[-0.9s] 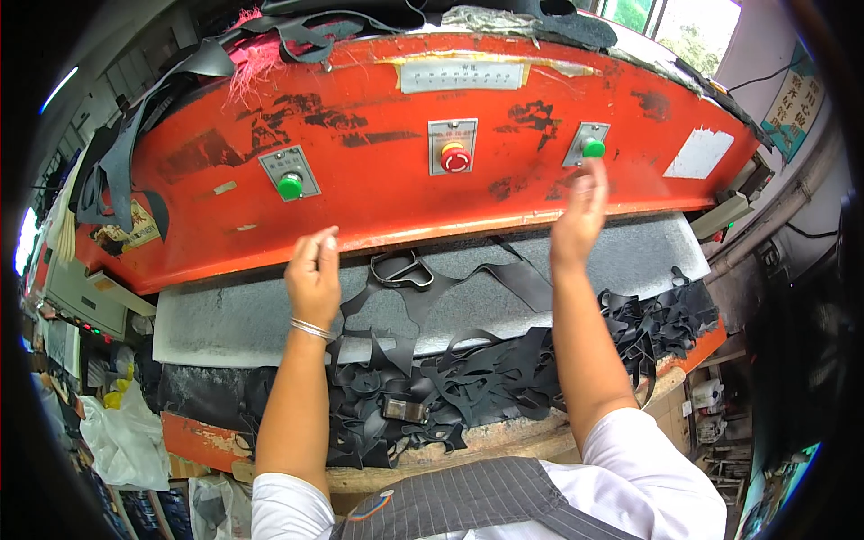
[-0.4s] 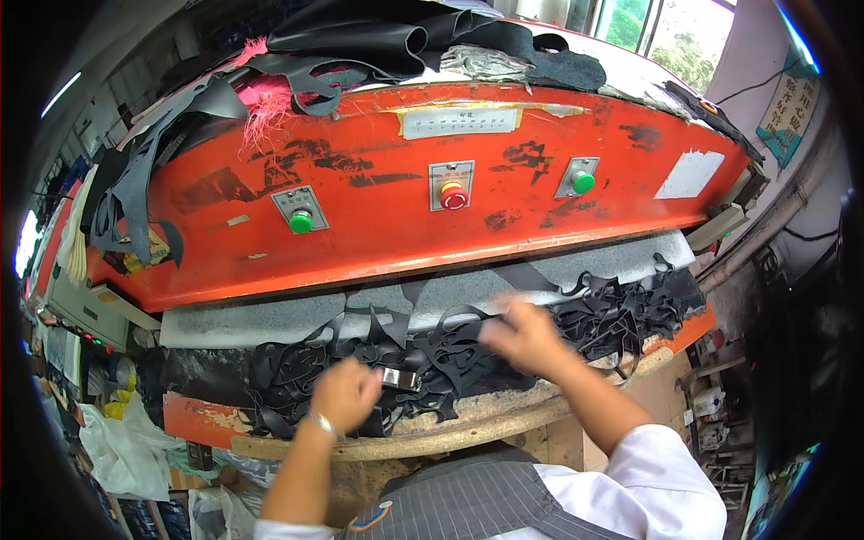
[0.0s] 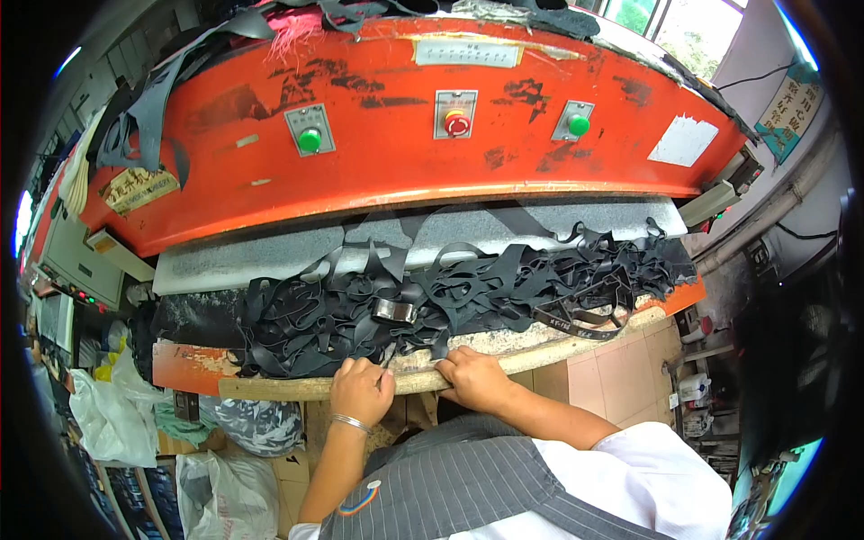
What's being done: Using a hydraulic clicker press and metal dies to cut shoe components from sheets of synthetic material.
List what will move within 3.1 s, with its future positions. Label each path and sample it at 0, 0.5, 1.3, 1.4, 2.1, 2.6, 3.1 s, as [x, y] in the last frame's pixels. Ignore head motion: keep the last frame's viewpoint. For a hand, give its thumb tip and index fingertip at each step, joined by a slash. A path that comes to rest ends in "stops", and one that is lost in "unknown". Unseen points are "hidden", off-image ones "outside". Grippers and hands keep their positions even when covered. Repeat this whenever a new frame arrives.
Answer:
shaped metal cutting die: [397, 197] [396, 193] [459, 228] [439, 229] [388, 198] [402, 199] [383, 187]
black synthetic sheet with cutouts: [387, 238] [387, 238] [387, 238] [387, 238] [435, 220] [452, 217] [416, 248]
sliding press table with grey cutting board: [425, 277] [413, 291] stops
left hand: [389, 376]/[383, 380] [374, 262]/[363, 257] [379, 290]/[366, 273] [395, 284]/[385, 260] [395, 254]/[371, 217] [412, 254]/[384, 214] [374, 237]/[358, 200]
right hand: [447, 395]/[445, 372] [385, 238]/[419, 200] [469, 266]/[472, 244] [449, 267]/[454, 243] [430, 185]/[436, 183] [441, 213]/[430, 176] [397, 227]/[400, 198]

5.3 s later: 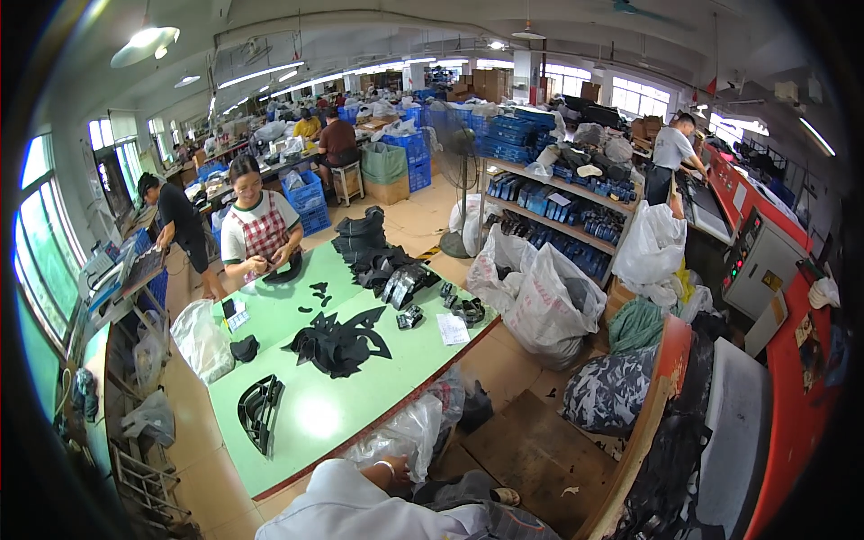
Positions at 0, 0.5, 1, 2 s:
left hand: [407, 451]/[411, 460] [408, 436]/[410, 443] [403, 427]/[403, 430] [396, 422]/[396, 420]

